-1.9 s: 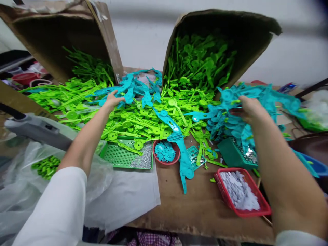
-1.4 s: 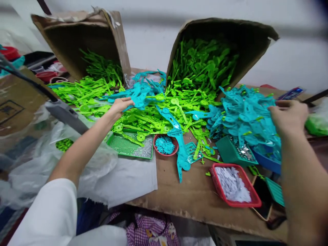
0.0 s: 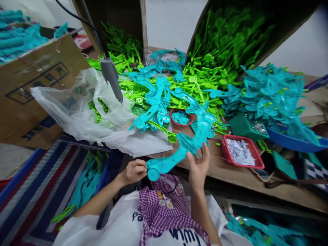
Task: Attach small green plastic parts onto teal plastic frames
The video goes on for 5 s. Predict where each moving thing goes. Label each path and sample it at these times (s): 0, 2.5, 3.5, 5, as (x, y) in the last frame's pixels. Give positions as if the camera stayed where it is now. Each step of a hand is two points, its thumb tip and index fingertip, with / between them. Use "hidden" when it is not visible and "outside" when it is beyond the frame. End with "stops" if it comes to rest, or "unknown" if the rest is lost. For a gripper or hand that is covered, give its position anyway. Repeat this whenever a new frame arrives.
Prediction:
teal plastic frame: (187, 145) (179, 156) (179, 156) (180, 154)
handful of small green plastic parts: hidden (76, 97) (143, 132) (125, 146)
left hand: (145, 168)/(144, 169) (67, 85)/(73, 89) (141, 126)/(141, 129) (125, 140)/(124, 141)
right hand: (186, 150)/(198, 140) (150, 162)/(146, 159) (147, 137)/(145, 136) (149, 143)/(149, 142)

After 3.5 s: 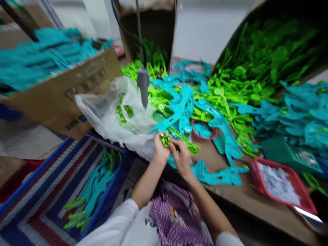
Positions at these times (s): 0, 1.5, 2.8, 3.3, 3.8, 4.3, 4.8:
teal plastic frame: (201, 171) (202, 169) (204, 167) (202, 169) (201, 170) (197, 163) (190, 161)
handful of small green plastic parts: (165, 139) (146, 150) (163, 164) (165, 165) (162, 165) (175, 169) hidden
left hand: (163, 133)/(164, 136) (146, 144)/(146, 145) (168, 156)/(165, 158) (169, 156)/(166, 159) (166, 155)/(164, 157) (181, 161)/(181, 162) (220, 165)/(220, 165)
right hand: (170, 145)/(168, 144) (170, 151)/(169, 150) (169, 151)/(166, 151) (170, 150)/(169, 149) (168, 150)/(164, 146) (198, 167)/(194, 163) (238, 167)/(235, 168)

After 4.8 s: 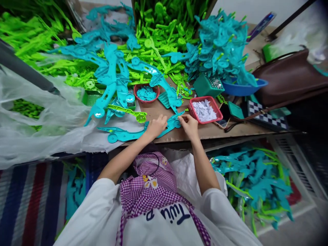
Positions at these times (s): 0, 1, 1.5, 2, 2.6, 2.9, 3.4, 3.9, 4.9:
teal plastic frame: (145, 131) (145, 132) (144, 131) (151, 144) outside (253, 10) hidden hidden hidden
teal plastic frame: (109, 77) (109, 77) (109, 77) (109, 77) (109, 77) (109, 77) (109, 77) (109, 93) (143, 138)
handful of small green plastic parts: hidden hidden hidden (104, 153) (119, 147) (123, 157) (125, 161) (109, 174) (114, 155)
left hand: (167, 121)/(167, 121) (166, 122)/(165, 120) (165, 117)/(167, 118) (104, 133)/(105, 137) (123, 139)/(124, 137) (125, 147)/(127, 145) (127, 152)/(128, 152) (112, 161)/(114, 161) (113, 142)/(119, 139)
right hand: (178, 116)/(178, 117) (175, 116)/(177, 116) (171, 133)/(168, 116) (176, 147)/(171, 137) (283, 55)/(277, 53) (248, 18)/(249, 31) (135, 87)/(132, 85) (112, 84)/(102, 84) (154, 142)/(160, 149)

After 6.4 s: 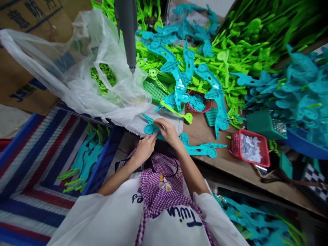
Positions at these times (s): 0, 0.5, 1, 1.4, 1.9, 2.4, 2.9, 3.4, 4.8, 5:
teal plastic frame: (183, 143) (182, 142) (182, 141) (183, 142) (183, 143) (183, 143) (179, 139) (177, 138) (185, 141) (186, 158)
handful of small green plastic parts: hidden hidden hidden hidden (151, 137) (184, 127) hidden hidden (188, 145) (179, 143)
left hand: (155, 139)/(158, 132) (155, 139)/(160, 133) (155, 139)/(159, 133) (155, 139)/(159, 134) (154, 126)/(155, 127) (188, 119)/(190, 120) (206, 144)/(205, 144) (204, 146)/(201, 144) (198, 147)/(201, 147) unknown
right hand: (156, 125)/(151, 124) (154, 123)/(151, 123) (152, 125)/(150, 124) (152, 124)/(148, 121) (151, 144)/(148, 140) (197, 123)/(192, 124) (229, 150)/(225, 148) (222, 146)/(217, 143) (208, 158)/(212, 146) (229, 176)/(223, 160)

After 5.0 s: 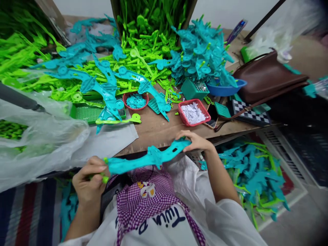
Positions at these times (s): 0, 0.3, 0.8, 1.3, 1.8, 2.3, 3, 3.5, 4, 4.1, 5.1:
teal plastic frame: (153, 157) (184, 105) (211, 56) (211, 56) (211, 56) hidden hidden hidden hidden hidden hidden
teal plastic frame: (90, 83) (90, 83) (90, 83) (89, 85) (130, 116) (130, 138) (131, 141) (131, 139) (131, 140) (131, 139) (136, 134)
handful of small green plastic parts: (118, 159) (87, 173) (108, 171) (100, 186) (95, 186) (107, 176) (88, 163) (88, 161) (87, 163) (86, 163) hidden
right hand: (182, 153)/(176, 141) (219, 121)/(217, 110) unknown

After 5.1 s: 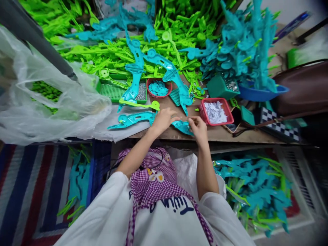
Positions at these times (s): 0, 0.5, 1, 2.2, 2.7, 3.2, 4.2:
teal plastic frame: (154, 120) (155, 119) (156, 118) (159, 119) outside (271, 39) (271, 39)
teal plastic frame: (136, 70) (136, 70) (136, 70) (136, 70) (136, 70) (136, 70) (166, 106)
handful of small green plastic parts: hidden hidden hidden hidden (137, 138) (123, 153) (120, 158)
left hand: (178, 121)/(177, 117) (175, 119)/(171, 120) (175, 119)/(171, 120) (187, 125)/(185, 121) (149, 134)/(150, 134) (127, 141)/(131, 141) (123, 147)/(128, 145)
right hand: (187, 121)/(187, 119) (191, 122)/(190, 123) (188, 128)/(188, 129) (192, 138)/(195, 133) (302, 77)/(287, 68) (194, 74)/(193, 71) (142, 120)/(135, 105)

